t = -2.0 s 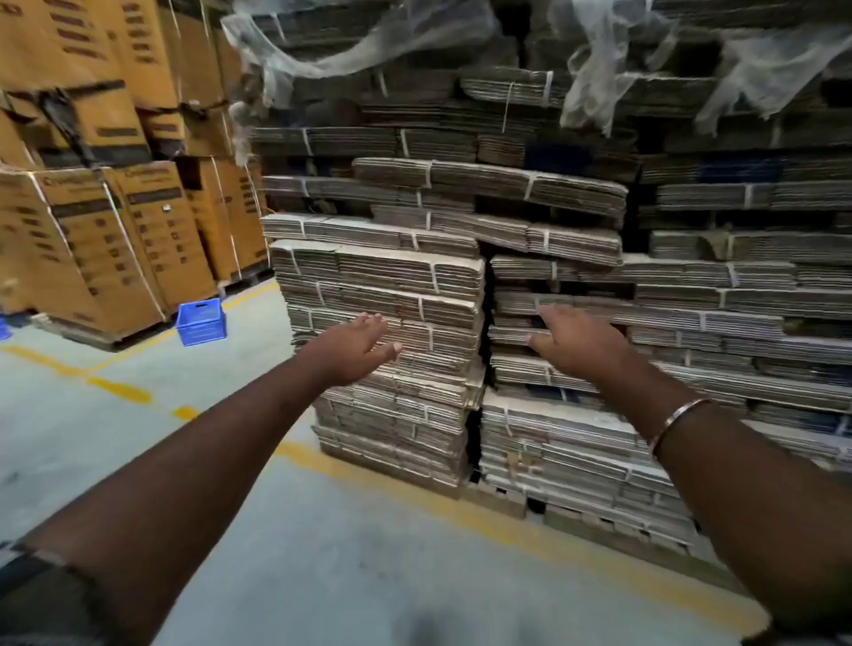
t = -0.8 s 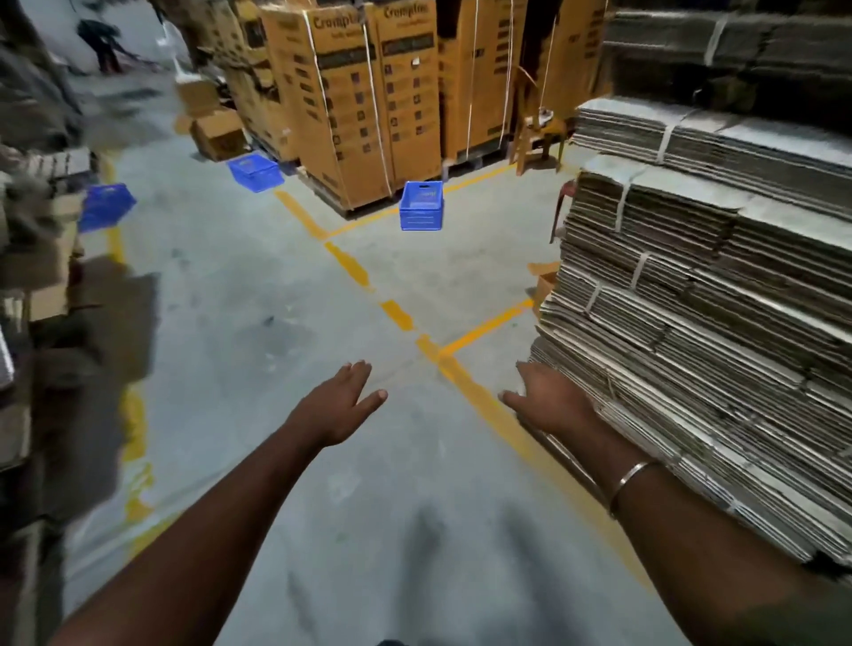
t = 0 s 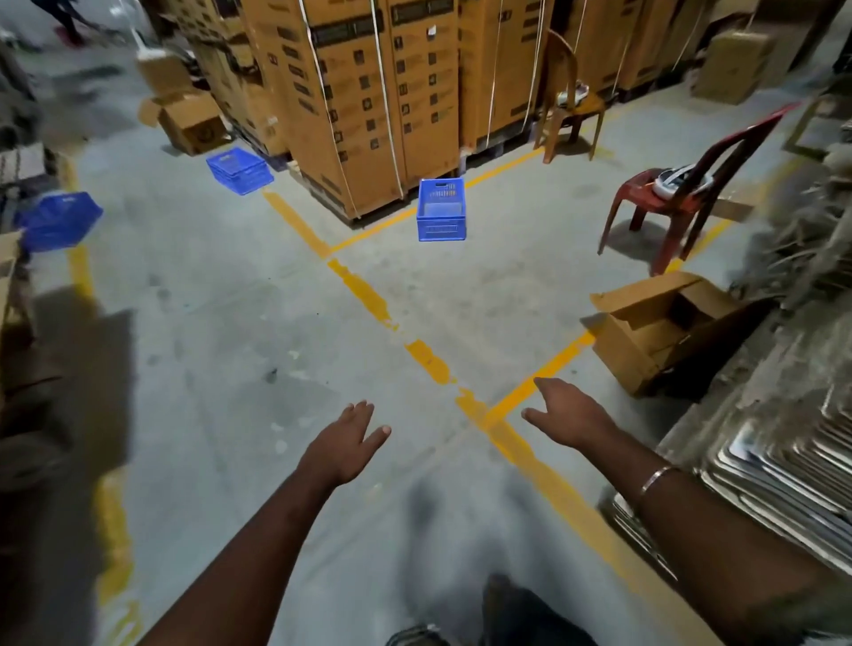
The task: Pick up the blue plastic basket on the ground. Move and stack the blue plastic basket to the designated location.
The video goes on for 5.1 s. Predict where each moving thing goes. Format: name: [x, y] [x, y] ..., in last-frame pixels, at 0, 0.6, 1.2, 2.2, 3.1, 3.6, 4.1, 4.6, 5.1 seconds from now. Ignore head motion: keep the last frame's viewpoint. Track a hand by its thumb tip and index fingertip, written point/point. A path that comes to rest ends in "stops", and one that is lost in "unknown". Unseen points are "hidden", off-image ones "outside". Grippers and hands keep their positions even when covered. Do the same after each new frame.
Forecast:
blue plastic basket: [442, 209] [442, 209] [442, 209] [442, 209] [442, 209] [439, 210] [440, 213] [442, 182] [426, 159]
left hand: [385, 427]/[369, 403] [384, 261]/[371, 256] [391, 188]/[385, 190] [435, 142]/[430, 151] [473, 154]/[472, 159] [461, 202]/[457, 211] [441, 214]/[442, 218] [439, 170]/[445, 177] [449, 137]/[456, 146]
right hand: [525, 410]/[539, 378] [462, 258]/[473, 246] [451, 187]/[462, 182] [466, 126]/[468, 126] [463, 148]/[460, 151] [458, 182]/[450, 180] [454, 182]/[442, 177] [453, 141]/[442, 140] [430, 107]/[415, 102]

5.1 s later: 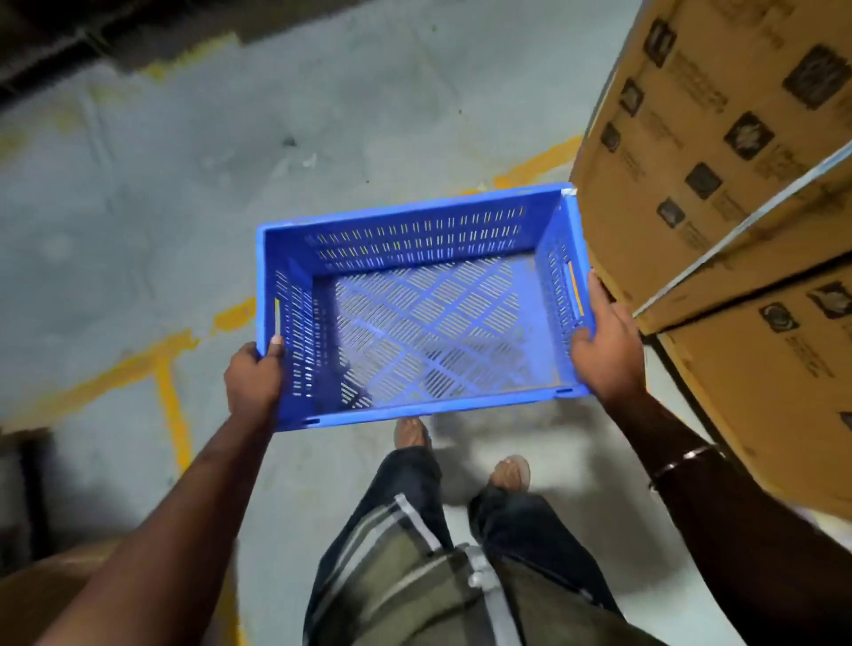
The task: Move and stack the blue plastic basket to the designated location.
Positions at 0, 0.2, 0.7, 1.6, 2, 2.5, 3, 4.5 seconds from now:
blue plastic basket: [423, 310] [375, 289] [214, 232] outside outside outside outside outside
left hand: [275, 336]/[277, 357] [215, 331]/[222, 354] [24, 292]/[46, 315] outside outside outside outside outside
right hand: [587, 335]/[600, 273] [513, 278]/[523, 218] [291, 168]/[283, 108] outside outside outside outside outside

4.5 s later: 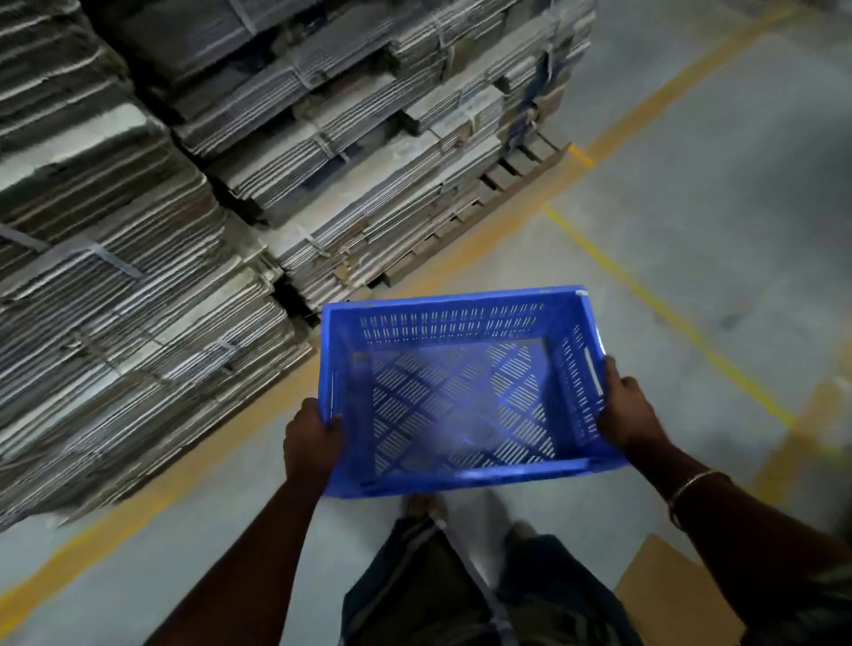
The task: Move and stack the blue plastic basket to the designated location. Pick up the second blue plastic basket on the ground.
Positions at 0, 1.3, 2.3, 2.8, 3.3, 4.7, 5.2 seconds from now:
blue plastic basket: [463, 393] [419, 349] [412, 351] [412, 351] [412, 351] hidden hidden
left hand: [337, 418]/[321, 418] [385, 399]/[378, 399] [470, 431]/[429, 428] outside outside unknown
right hand: [605, 417]/[612, 356] [479, 330]/[480, 314] [524, 372]/[502, 335] [440, 574]/[396, 523] outside outside unknown

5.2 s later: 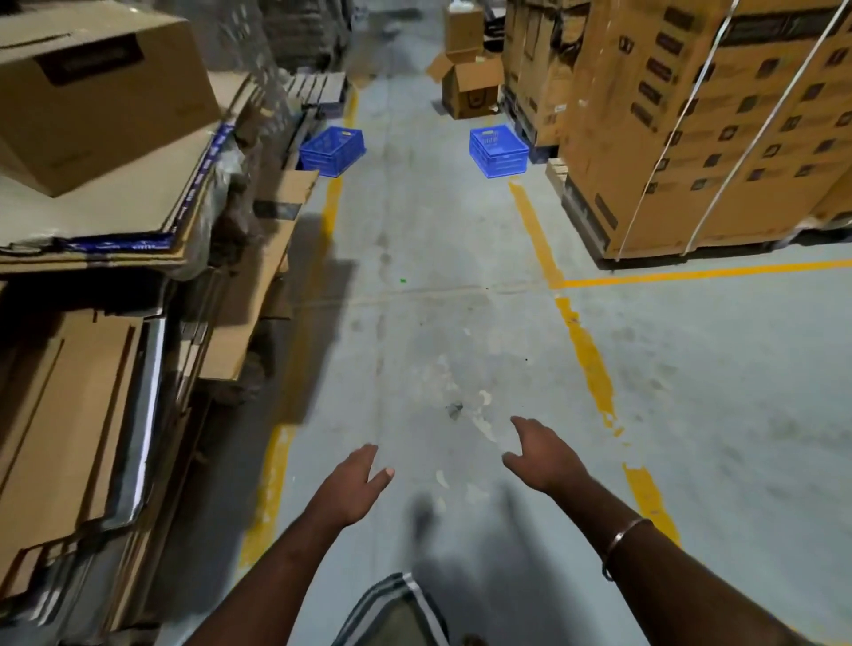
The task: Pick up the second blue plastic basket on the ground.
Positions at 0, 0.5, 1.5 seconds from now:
left hand: [388, 468]/[373, 443] [373, 301]/[363, 296] [373, 166]/[364, 167]
right hand: [508, 457]/[517, 423] [463, 289]/[473, 275] [430, 156]/[436, 151]

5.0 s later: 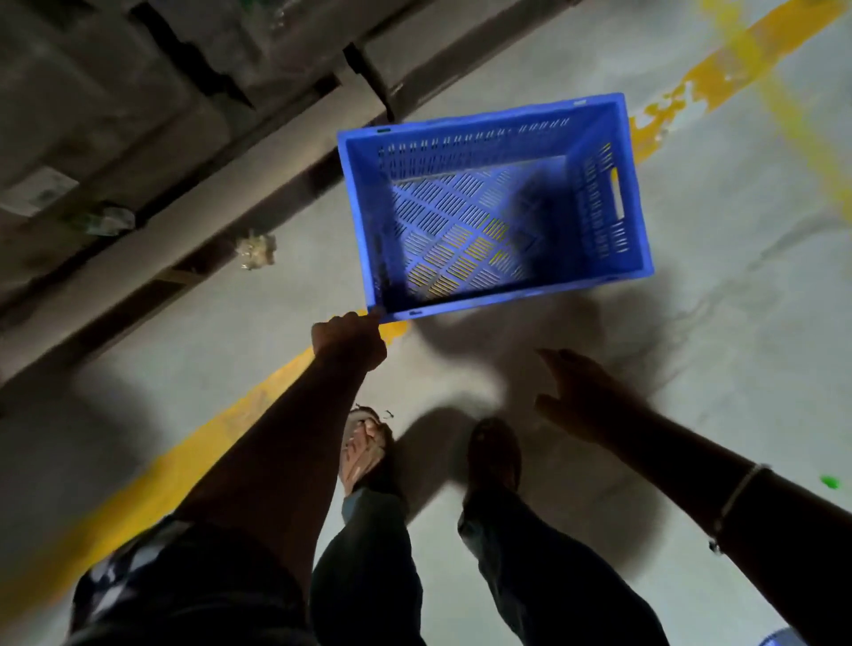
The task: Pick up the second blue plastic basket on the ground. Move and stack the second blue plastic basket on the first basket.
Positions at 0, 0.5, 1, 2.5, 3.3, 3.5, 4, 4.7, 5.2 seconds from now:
blue plastic basket: [493, 209] [385, 313] [370, 331] hidden hidden hidden hidden hidden hidden
left hand: [375, 341]/[377, 308] [286, 434]/[275, 418] [272, 397]/[244, 396] unknown
right hand: [538, 398]/[542, 347] [523, 409]/[530, 376] [517, 361]/[537, 344] unknown

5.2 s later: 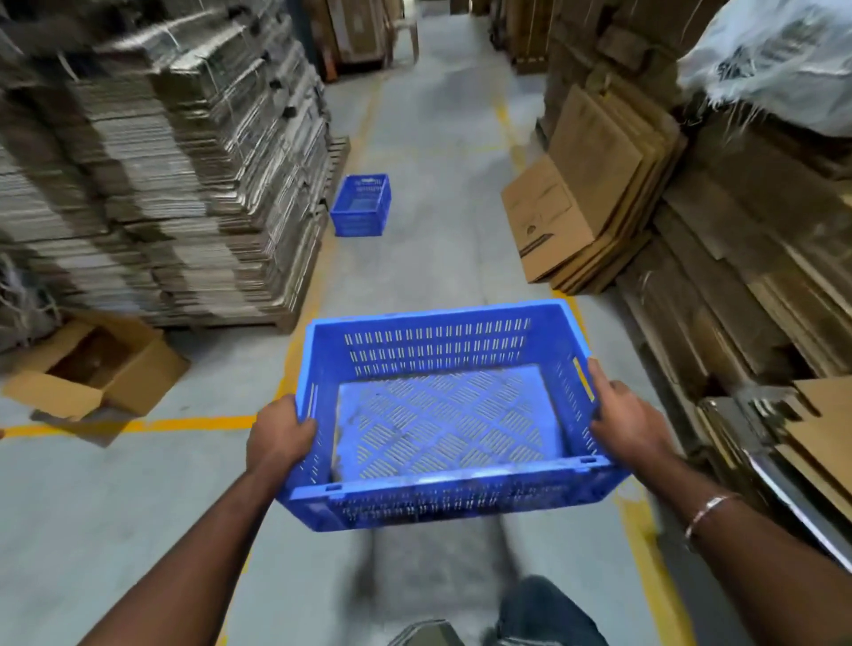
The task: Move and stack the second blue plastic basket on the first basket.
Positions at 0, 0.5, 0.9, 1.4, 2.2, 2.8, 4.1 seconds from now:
blue plastic basket: [446, 414] [457, 251] [438, 184] [420, 133] [373, 106] [354, 130] [349, 164]
left hand: [309, 421]/[298, 421] [368, 251]/[358, 257] [370, 191]/[366, 192] [364, 139]/[361, 140] [334, 118]/[332, 125] [335, 145]/[332, 149] [352, 182]/[351, 184]
right hand: [602, 416]/[592, 358] [557, 246]/[552, 214] [517, 177]/[517, 154] [478, 128]/[482, 112] [411, 93]/[412, 93] [382, 114]/[382, 117] [363, 144]/[361, 146]

